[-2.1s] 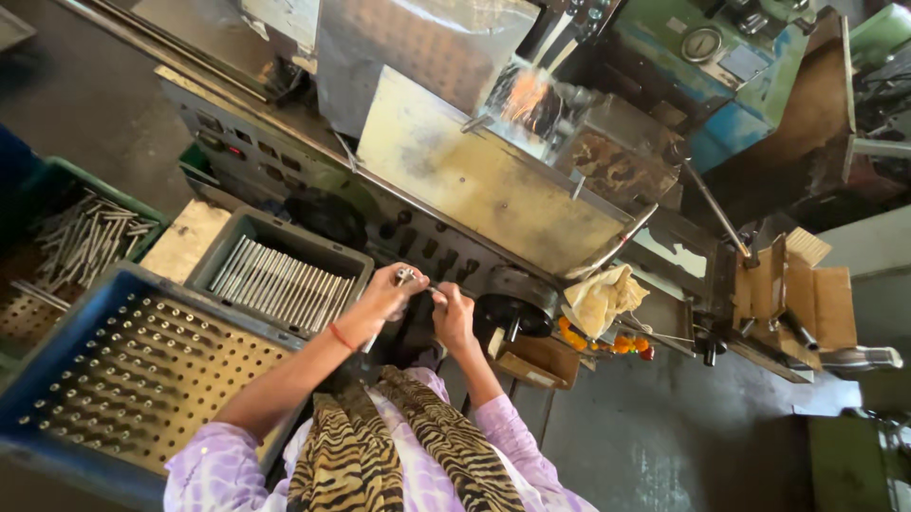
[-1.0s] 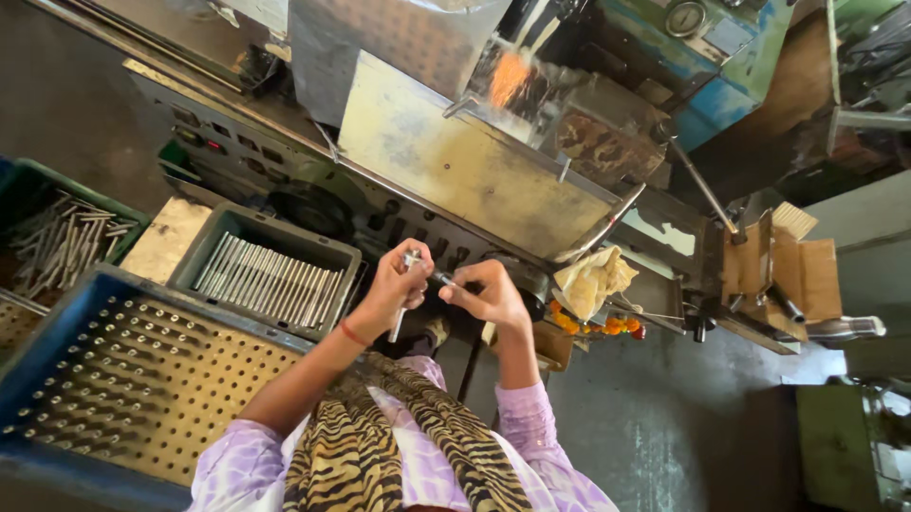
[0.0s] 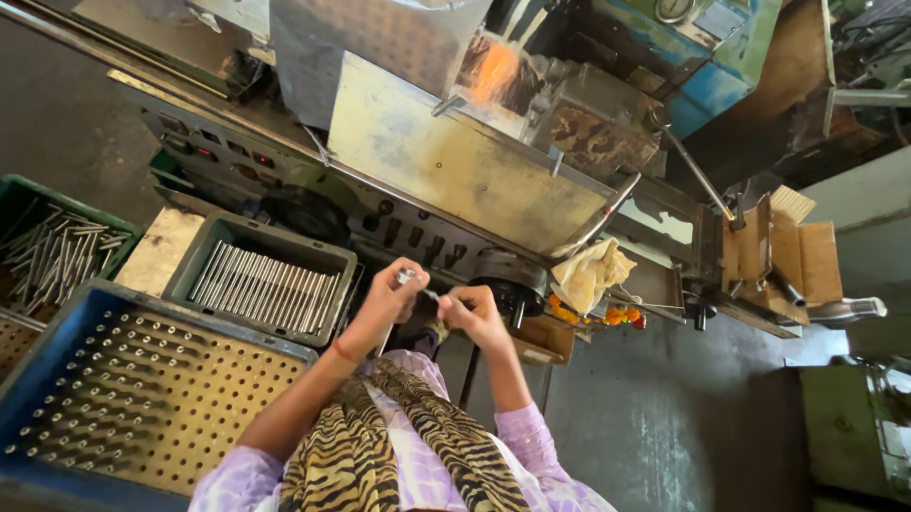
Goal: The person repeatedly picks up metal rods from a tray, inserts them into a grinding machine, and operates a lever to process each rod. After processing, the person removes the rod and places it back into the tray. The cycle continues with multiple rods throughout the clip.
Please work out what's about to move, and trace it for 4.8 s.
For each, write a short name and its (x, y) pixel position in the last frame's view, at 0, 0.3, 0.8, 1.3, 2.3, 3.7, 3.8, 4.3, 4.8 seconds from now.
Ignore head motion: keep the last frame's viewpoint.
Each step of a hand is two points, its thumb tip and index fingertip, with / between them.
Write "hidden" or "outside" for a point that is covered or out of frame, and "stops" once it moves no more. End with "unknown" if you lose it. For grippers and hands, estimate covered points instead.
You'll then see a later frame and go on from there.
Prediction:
steel rod: (390, 321) (322, 326) (317, 278) (450, 168) (508, 84) (513, 74) (517, 54) (513, 50) (508, 44)
metal ring clamp with screw handle: (419, 286) (314, 298) (304, 242) (478, 132) hidden (498, 40) (502, 30) (495, 33) (484, 28)
left hand: (422, 278)/(418, 279) (310, 277)/(306, 298) (298, 222)/(300, 245) (483, 129)/(477, 132) (517, 29)/(507, 28) (520, 24)/(511, 26) (526, 20)/(514, 18) (518, 23)/(500, 21) (506, 18)/(483, 16)
right hand: (444, 301)/(446, 314) (426, 314)/(434, 319) (480, 256)/(491, 270) (651, 190)/(651, 202) (723, 184)/(715, 206) (728, 187)/(719, 207) (728, 187)/(718, 208) (729, 186)/(720, 208) (717, 196)/(711, 216)

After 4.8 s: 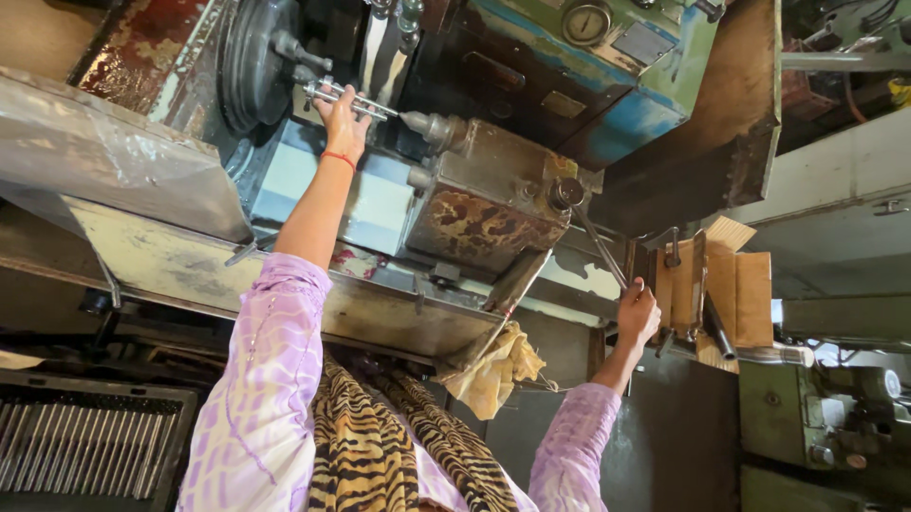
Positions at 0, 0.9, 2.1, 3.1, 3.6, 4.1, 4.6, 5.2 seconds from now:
steel rod: (353, 107) (350, 122) (118, 417) (54, 458) (164, 458) stops
metal ring clamp with screw handle: (310, 94) (306, 104) (84, 455) outside (203, 479) (205, 481) (225, 460) (243, 485)
left hand: (353, 71)/(326, 64) (338, 64)/(323, 68) (101, 415)/(100, 449) outside/(14, 495) (117, 503)/(118, 502) outside outside outside
right hand: (638, 276)/(633, 292) (608, 335)/(615, 338) (112, 436)/(116, 449) outside/(1, 508) (238, 461)/(243, 445) (232, 468)/(240, 449) (247, 449)/(255, 431) (264, 471)/(270, 456)

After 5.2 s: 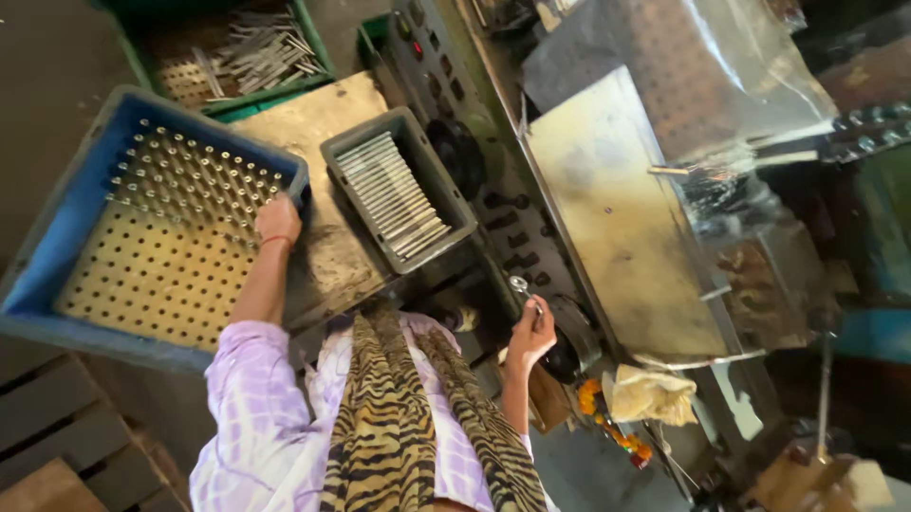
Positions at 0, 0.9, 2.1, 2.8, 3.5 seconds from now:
steel rod: hidden (285, 279) (486, 261) (489, 276) (540, 282)
metal ring clamp with screw handle: (525, 293) (504, 278) (507, 264) (533, 275) (566, 289)
blue crate with perforated board: (164, 235) (246, 256) stops
left hand: (295, 196)/(291, 196) (290, 280)/(292, 281) (501, 268)/(503, 250) (536, 278)/(534, 268) (573, 298)/(572, 286)
right hand: (532, 299)/(534, 295) (509, 283)/(513, 277) (524, 282)/(515, 273) (540, 289)/(545, 292) (567, 306)/(566, 309)

